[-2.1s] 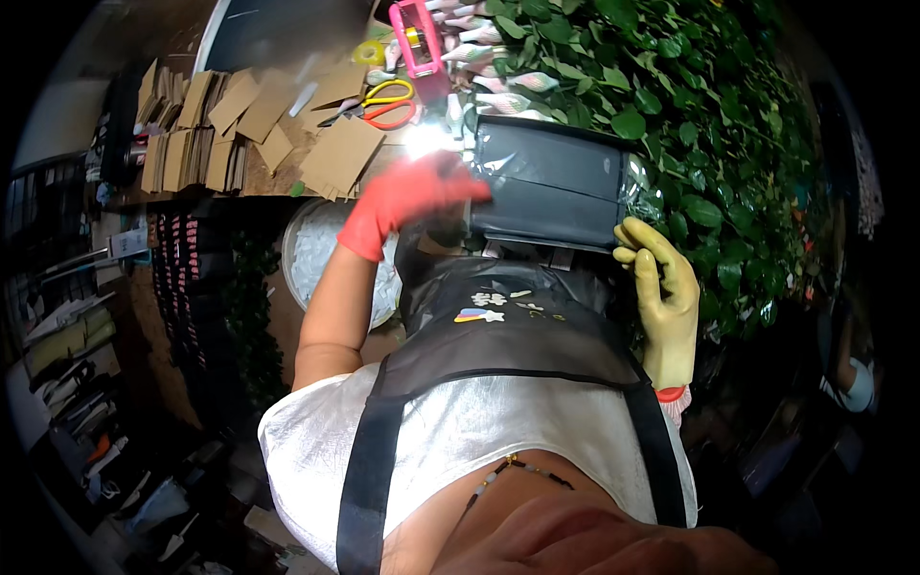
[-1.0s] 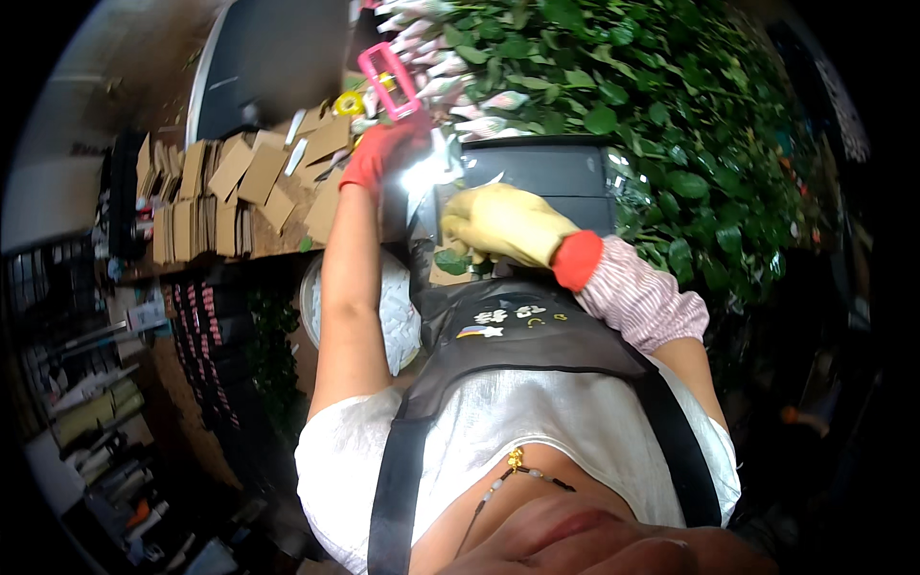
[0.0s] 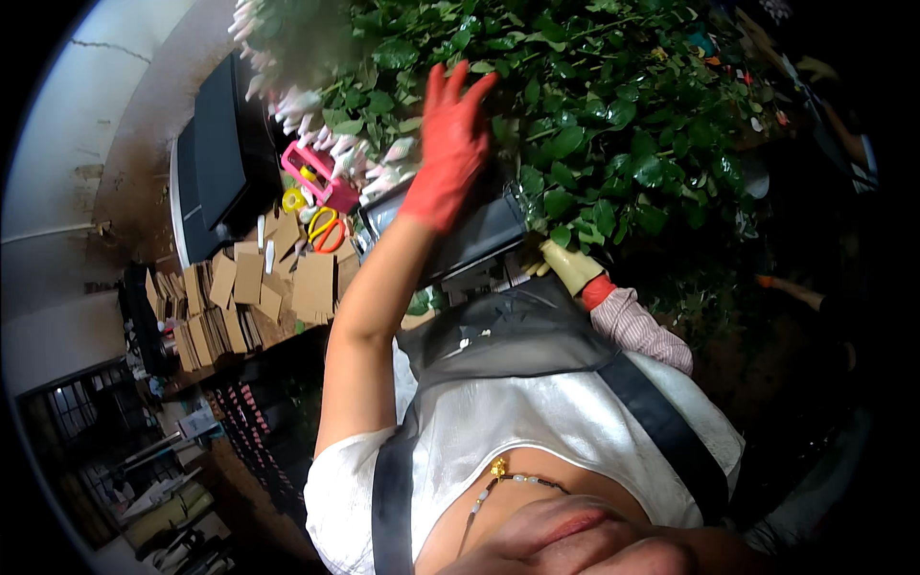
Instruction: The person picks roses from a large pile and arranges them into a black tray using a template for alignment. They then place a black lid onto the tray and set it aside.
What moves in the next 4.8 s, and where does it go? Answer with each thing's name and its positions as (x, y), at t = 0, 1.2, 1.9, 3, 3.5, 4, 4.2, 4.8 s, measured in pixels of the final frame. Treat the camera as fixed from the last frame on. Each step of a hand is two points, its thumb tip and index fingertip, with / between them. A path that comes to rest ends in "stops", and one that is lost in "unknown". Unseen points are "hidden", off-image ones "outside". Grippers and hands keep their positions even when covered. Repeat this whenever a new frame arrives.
rose bouquet in black wrapping: (477, 230) (484, 215) (683, 288) (658, 307) (666, 348) hidden hidden hidden
tangle of leafy rose stems: hidden hidden hidden (606, 165) (504, 93) (496, 126) hidden hidden
left hand: (476, 113)/(494, 76) (397, 229)/(413, 191) (585, 318)/(613, 253) (511, 157)/(536, 144) (385, 131)/(388, 110) (358, 156)/(355, 121) (290, 213)/(269, 197) (230, 241)/(212, 242)
right hand: (537, 247)/(528, 261) (597, 335)/(553, 333) (757, 281)/(732, 267) (683, 331)/(674, 329) (654, 354)/(660, 352) (614, 253)/(621, 251) (555, 228)/(550, 229) (461, 280)/(440, 255)

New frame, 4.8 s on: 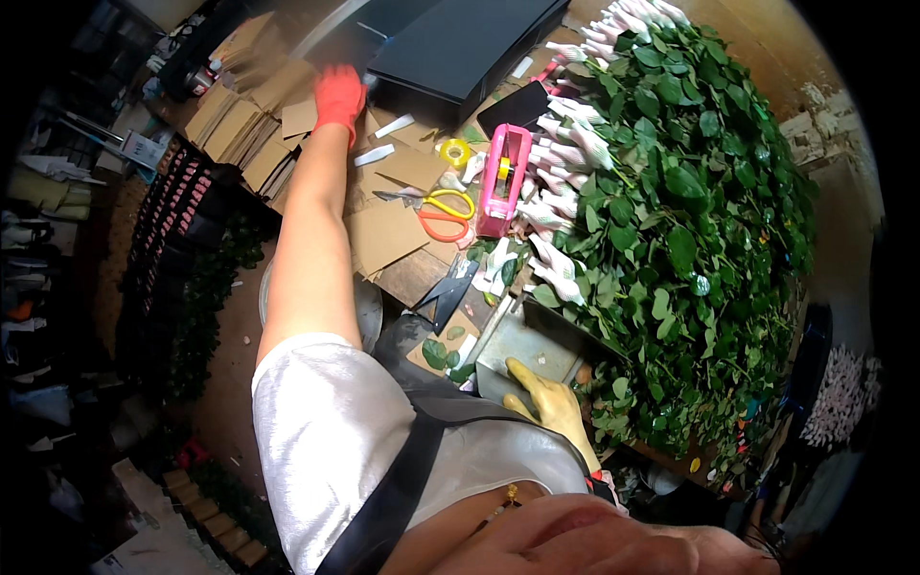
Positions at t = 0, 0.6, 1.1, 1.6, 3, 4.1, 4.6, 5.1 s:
black corrugated wrapping sheet: (359, 36) (361, 45) (459, 67) (667, 423) (531, 381) (541, 346) (558, 347) (547, 338)
brown cardboard piece: (385, 234) (385, 234) (385, 234) (385, 234) (385, 234) (386, 232) (520, 338) (508, 338)
left hand: (362, 86)/(349, 66) (353, 51)/(346, 51) (463, 15)/outside (561, 260)/(600, 193) (512, 366)/(546, 327) (517, 361)/(538, 332) (513, 350)/(531, 335) (493, 346)/(506, 331)
right hand: (506, 401)/(511, 364) (509, 402)/(512, 367) (534, 368)/(575, 309) (757, 480)/(785, 460) (575, 340)/(594, 316) (430, 245)/(419, 231) (527, 355)/(528, 366) (543, 368)/(538, 373)

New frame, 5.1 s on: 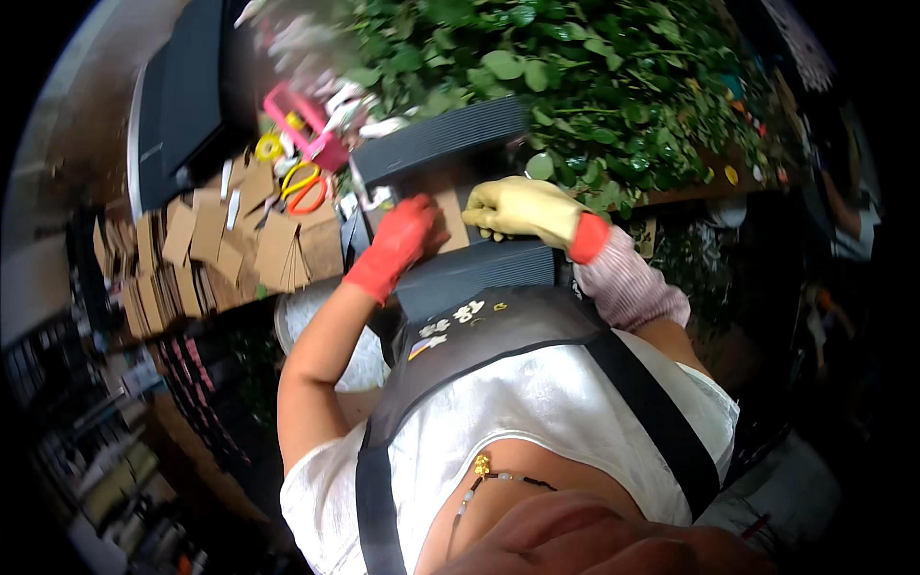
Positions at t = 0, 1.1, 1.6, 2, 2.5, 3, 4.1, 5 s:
brown cardboard piece: (447, 216) (452, 236) (452, 236) (452, 236) (452, 236) (452, 236) hidden hidden
small bunch of net-capped roses: hidden (487, 205) (518, 207) stops
rose with white net cap: hidden hidden hidden hidden hidden (525, 199) (523, 225) (511, 226)
left hand: (440, 234)/(439, 212) (425, 217)/(426, 176) (463, 218)/(434, 178) (453, 224)/(423, 176) (455, 229)/(451, 203) (445, 229)/(441, 191) (453, 238)/(454, 204) (446, 228)/(443, 195)
right hand: (473, 215)/(481, 221) (611, 199)/(589, 156) (573, 195)/(564, 175) (610, 182)/(598, 160) (605, 184)/(574, 161) (591, 180)/(577, 170) (599, 197)/(585, 190) (574, 143)/(563, 128)

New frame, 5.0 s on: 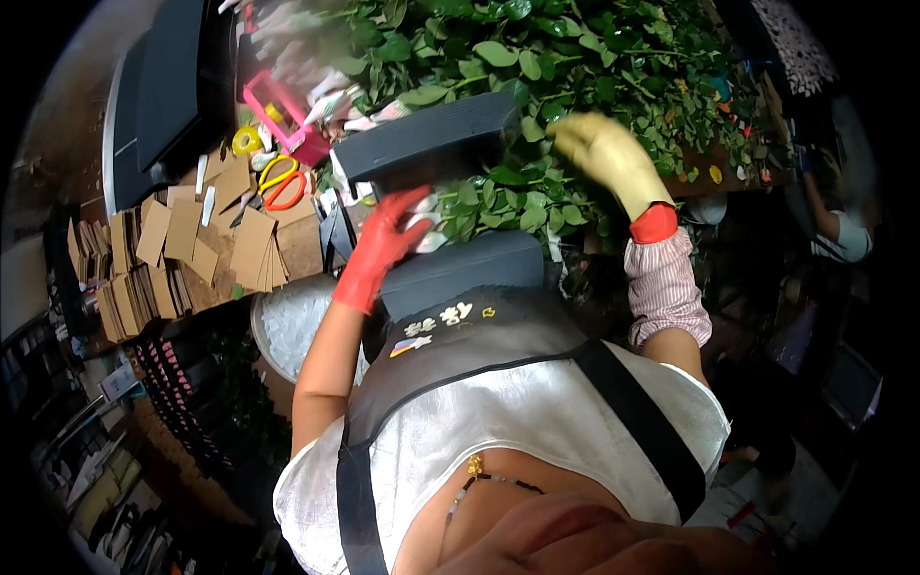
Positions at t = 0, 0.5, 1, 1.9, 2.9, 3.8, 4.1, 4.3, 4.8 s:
rose with white net cap: hidden (513, 64) (442, 146) hidden hidden hidden hidden hidden hidden
rose with white net cap: hidden hidden hidden (432, 4) (477, 4) (469, 182) hidden hidden hidden
left hand: (428, 224)/(426, 190) (430, 206)/(422, 190) (422, 204)/(407, 176) (431, 208)/(415, 175) (428, 196)/(416, 164) (434, 195)/(427, 172) (435, 199)/(428, 175) (439, 199)/(432, 174) (426, 185)/(426, 176)
right hand: (562, 139)/(551, 123) (638, 54)/(610, 20) (658, 172)/(627, 125) outside outside (464, 190)/(474, 167) (466, 208)/(454, 176) (464, 199)/(463, 182) (462, 163)/(449, 146)

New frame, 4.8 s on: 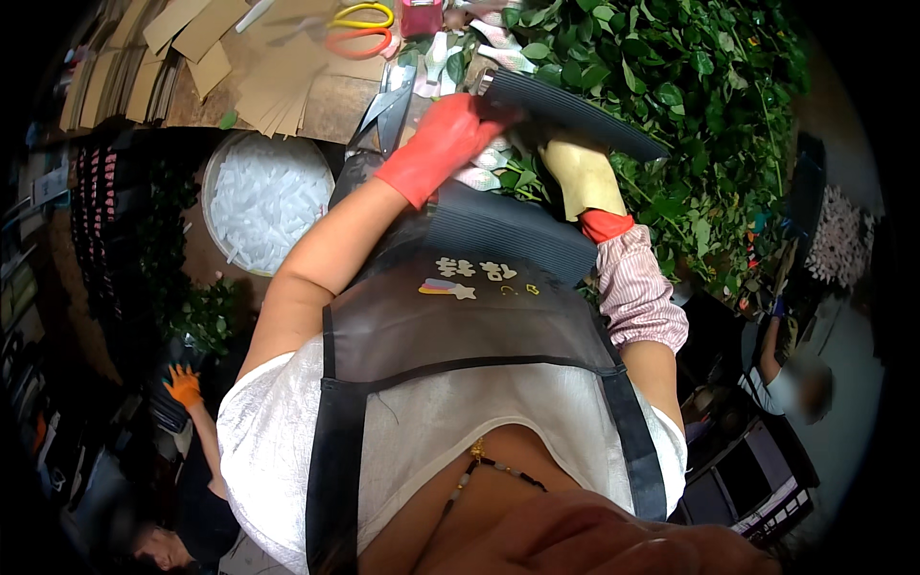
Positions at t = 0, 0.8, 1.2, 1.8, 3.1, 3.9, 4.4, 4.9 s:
rose with white net cap: (512, 185) (512, 185) (512, 185) (512, 185) (512, 185) (488, 181) stops
left hand: (507, 126)/(507, 118) (464, 108)/(460, 98) (477, 128)/(466, 118) (469, 155)/(453, 149) (442, 158)/(434, 154) (475, 185)/(461, 105) (482, 169)/(464, 113) (491, 150)/(481, 109)
right hand: (540, 128)/(537, 106) (538, 115)/(541, 111) (524, 140)/(534, 110) (517, 165)/(532, 125) (506, 180)/(511, 189) (502, 172)/(509, 167) (511, 162)/(520, 155) (508, 155)/(514, 149)

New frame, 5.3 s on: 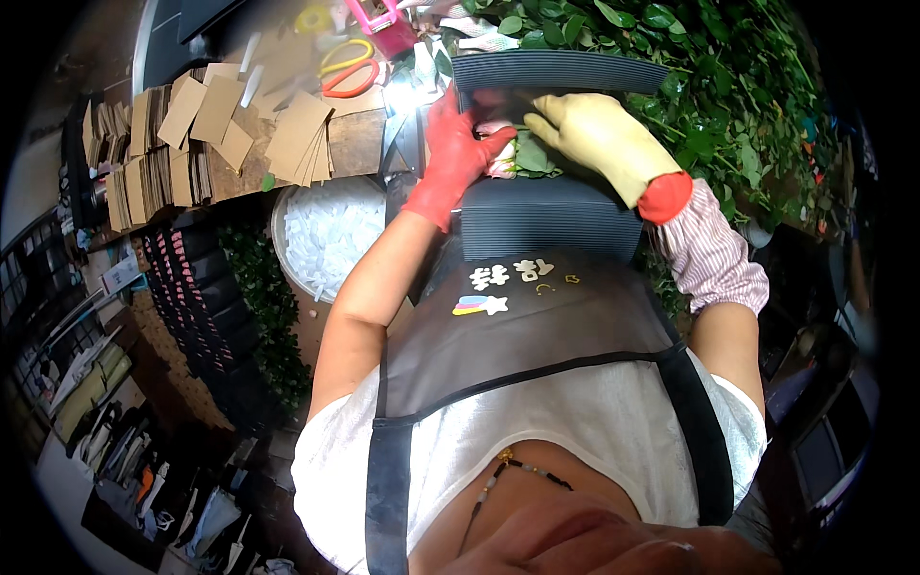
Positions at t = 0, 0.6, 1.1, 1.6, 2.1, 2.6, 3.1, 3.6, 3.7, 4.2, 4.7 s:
left hand: (512, 136)/(494, 108) (509, 139)/(499, 105) (514, 136)/(500, 102) (520, 134)/(462, 86) (514, 126)/(479, 97) (497, 106)/(484, 100) (504, 112)/(475, 85) (503, 116)/(463, 84) (505, 114)/(462, 80) (507, 116)/(491, 93) (503, 114)/(483, 95)
right hand: (533, 124)/(536, 109) (546, 146)/(551, 138) (558, 168)/(549, 147) (531, 107)/(520, 89) (524, 114)/(521, 95) (514, 110)/(493, 83) (500, 111)/(491, 92) (508, 125)/(506, 112) (499, 116)/(499, 101) (496, 130)/(474, 72) (533, 171)/(497, 106)

